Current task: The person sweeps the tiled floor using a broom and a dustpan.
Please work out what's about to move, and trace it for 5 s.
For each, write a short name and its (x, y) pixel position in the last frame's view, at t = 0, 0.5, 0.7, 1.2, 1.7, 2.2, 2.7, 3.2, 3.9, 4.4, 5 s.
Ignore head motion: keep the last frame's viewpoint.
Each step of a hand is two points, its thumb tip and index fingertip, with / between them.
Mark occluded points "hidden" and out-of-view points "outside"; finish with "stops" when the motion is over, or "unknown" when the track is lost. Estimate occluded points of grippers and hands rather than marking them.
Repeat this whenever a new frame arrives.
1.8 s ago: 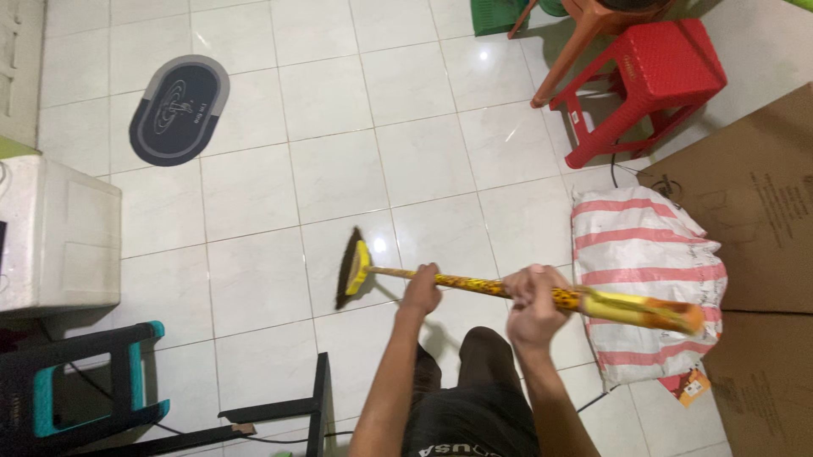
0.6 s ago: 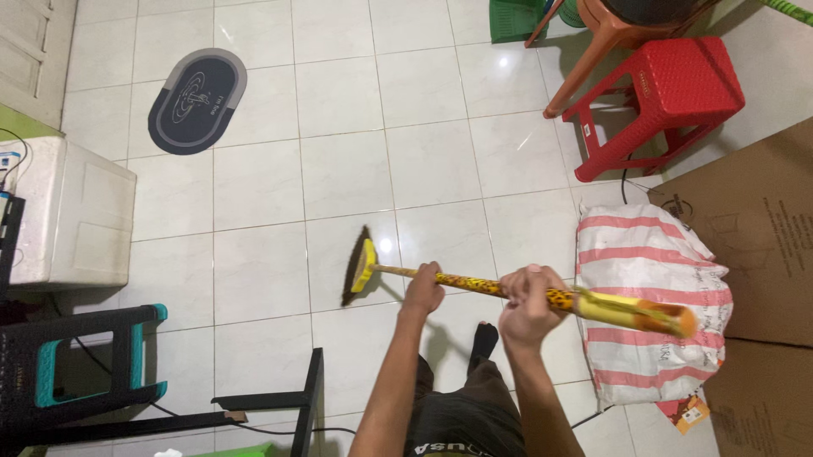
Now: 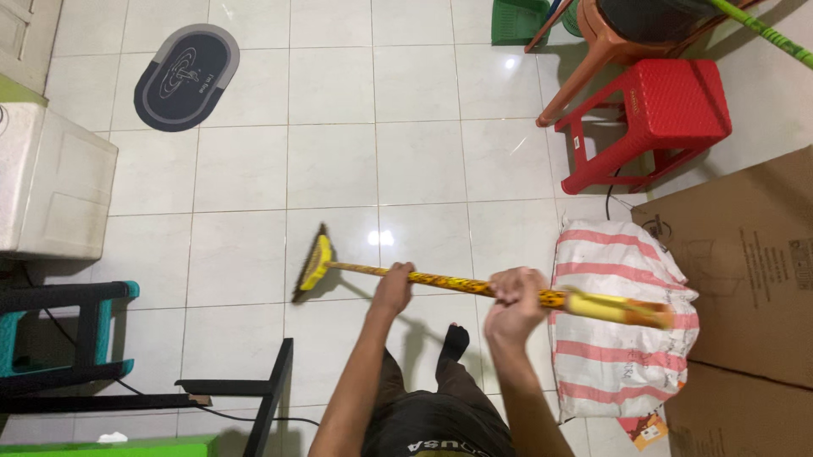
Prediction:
yellow broom with leopard-print handle: (434, 279) (440, 272) (467, 265) (429, 268) (475, 267) (415, 274) (413, 282) (374, 286) (389, 289) (453, 285) (463, 272)
left hand: (409, 280)/(412, 273) (413, 278)/(417, 266) (436, 271)/(443, 261) (397, 274)/(405, 262) (445, 273)/(453, 262) (391, 281)/(398, 269) (390, 283)/(398, 275) (357, 291)/(363, 279) (364, 290)/(374, 283) (429, 290)/(433, 278) (427, 280)/(436, 267)
right hand: (524, 270)/(520, 296) (507, 251)/(501, 279) (552, 241)/(544, 272) (506, 246)/(503, 272) (559, 250)/(553, 280) (492, 256)/(488, 285) (480, 262)/(474, 293) (429, 265)/(425, 294) (462, 273)/(458, 303) (530, 277)/(521, 306) (562, 250)/(560, 273)

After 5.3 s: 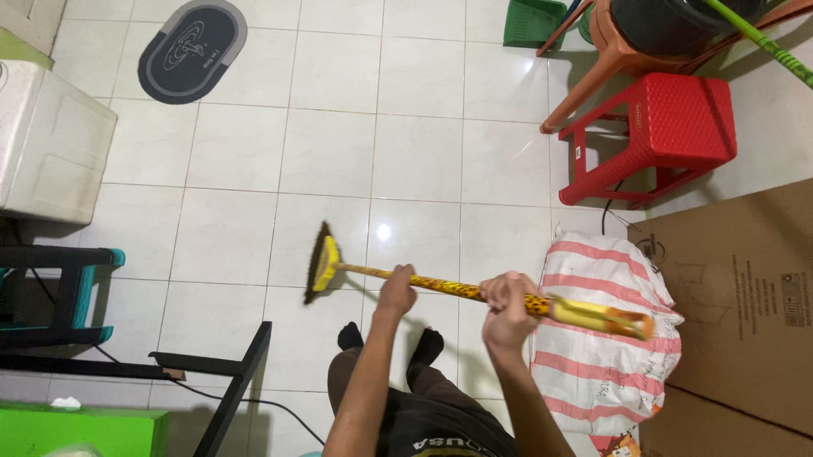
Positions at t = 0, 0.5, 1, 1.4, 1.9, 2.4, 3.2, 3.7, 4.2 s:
yellow broom with leopard-print handle: (433, 284) (509, 284) (431, 292) (500, 293) (448, 292) (503, 289) (471, 292) (492, 289) (466, 303)
left hand: (406, 288)/(411, 276) (472, 285)/(479, 277) (401, 296)/(408, 283) (465, 290)/(472, 282) (415, 292)/(424, 283) (469, 287)/(476, 278) (438, 289)/(444, 281) (456, 286)/(464, 276) (437, 297)/(442, 287)
right hand: (509, 275)/(505, 302) (638, 282)/(629, 313) (515, 284)/(510, 312) (615, 292)/(604, 324) (538, 286)/(531, 314) (607, 287)/(593, 319) (559, 296)/(547, 324) (611, 290)/(602, 321) (552, 313)/(539, 342)

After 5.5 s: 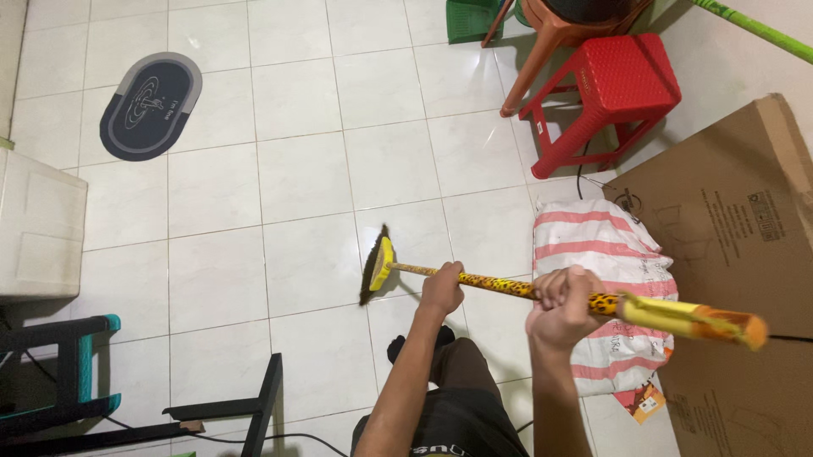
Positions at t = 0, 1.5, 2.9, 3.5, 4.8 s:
yellow broom with leopard-print handle: (481, 282) (462, 275) (477, 246) (505, 227) (496, 223)
left hand: (454, 285)/(459, 276) (429, 281)/(434, 273) (443, 264)/(445, 249) (470, 247)/(472, 236) (463, 236)/(463, 227)
right hand: (576, 268)/(569, 300) (556, 249)/(555, 279) (554, 204)/(564, 227) (588, 182)/(597, 206) (592, 184)/(598, 205)

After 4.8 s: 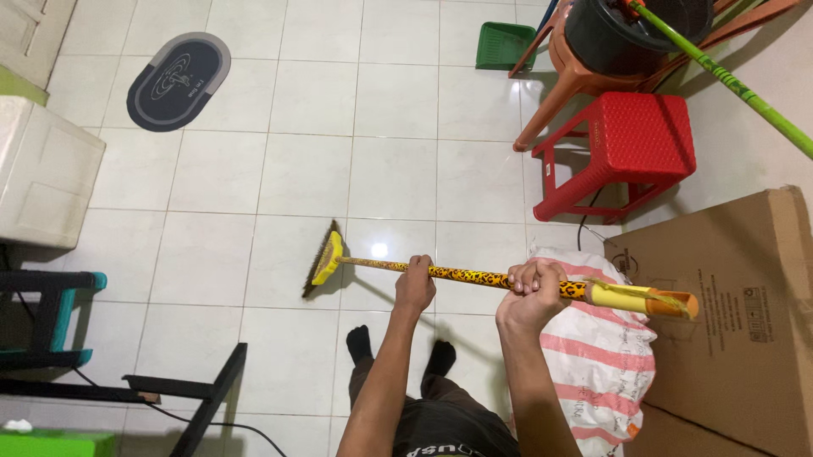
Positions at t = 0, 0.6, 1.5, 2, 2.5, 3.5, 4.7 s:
yellow broom with leopard-print handle: (452, 274) (382, 267) (412, 273) (389, 274) (411, 274) (439, 292) (430, 288)
left hand: (427, 275)/(429, 266) (365, 265)/(371, 260) (400, 274)/(407, 265) (380, 272)/(386, 266) (395, 271)/(403, 268) (421, 288)/(427, 284) (412, 290)/(414, 280)
right hand: (543, 262)/(546, 286) (443, 264)/(438, 288) (493, 289)/(477, 314) (445, 279)/(432, 304) (495, 287)/(478, 312) (531, 314)/(513, 340) (516, 289)/(510, 314)

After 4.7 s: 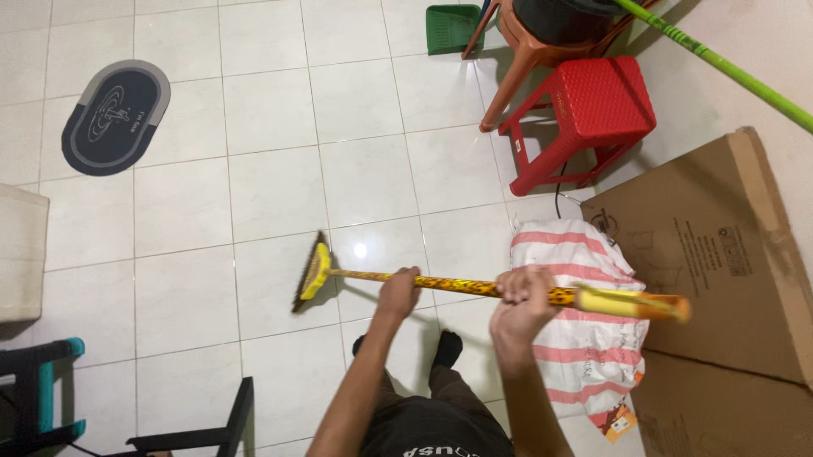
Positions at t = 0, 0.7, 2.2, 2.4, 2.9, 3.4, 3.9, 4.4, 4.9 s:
yellow broom with leopard-print handle: (440, 283) (488, 262) (460, 286) (491, 277) (477, 274) (494, 278) (479, 278) (482, 290) (480, 288)
left hand: (418, 288)/(417, 278) (465, 270)/(461, 262) (429, 292)/(427, 283) (462, 280)/(462, 273) (446, 280)/(445, 273) (463, 283)/(462, 275) (453, 282)/(450, 272) (450, 284)/(456, 280) (447, 280)/(456, 277)
right hand: (529, 269)/(527, 294) (580, 235)/(585, 261) (533, 262)/(539, 288) (580, 258)/(582, 286) (572, 248)/(576, 274) (582, 257)/(586, 284) (581, 264)/(583, 289) (571, 297)/(568, 323) (591, 305)/(584, 326)

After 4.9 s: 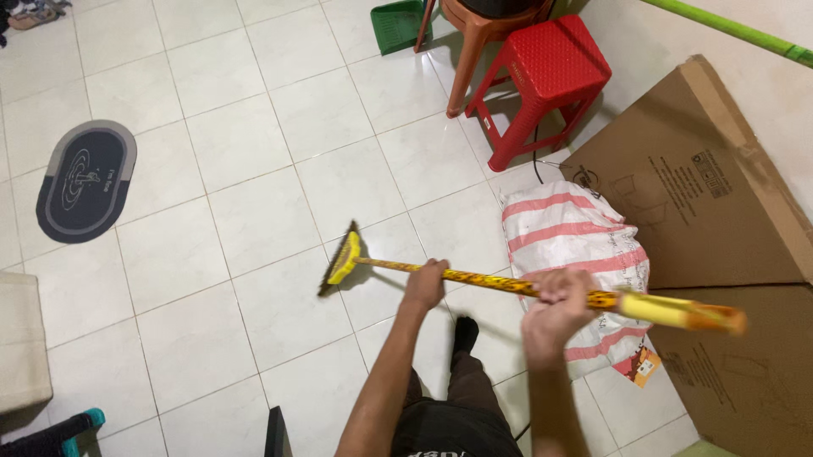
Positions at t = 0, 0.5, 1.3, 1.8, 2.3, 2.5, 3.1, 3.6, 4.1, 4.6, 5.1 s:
yellow broom with leopard-print handle: (467, 278) (462, 295) (469, 279) (478, 255) (471, 242) (449, 236) (418, 191) (384, 181) (406, 152) (405, 155) (423, 136)
left hand: (437, 277)/(445, 271) (434, 292)/(441, 286) (445, 287)/(445, 277) (452, 270)/(448, 263) (447, 261)/(442, 253) (428, 259)/(422, 251) (404, 220)/(403, 214) (373, 216)/(371, 207) (397, 193)/(394, 185) (396, 197)/(392, 187) (414, 180)/(407, 172)
right hand: (570, 272)/(567, 293) (544, 293)/(538, 321) (583, 256)/(583, 283) (581, 201)/(588, 229) (559, 180)/(568, 203) (523, 171)/(534, 191) (457, 120)/(474, 138) (417, 90)/(430, 104) (426, 60)/(444, 74) (428, 59)/(444, 68) (439, 43)/(458, 55)

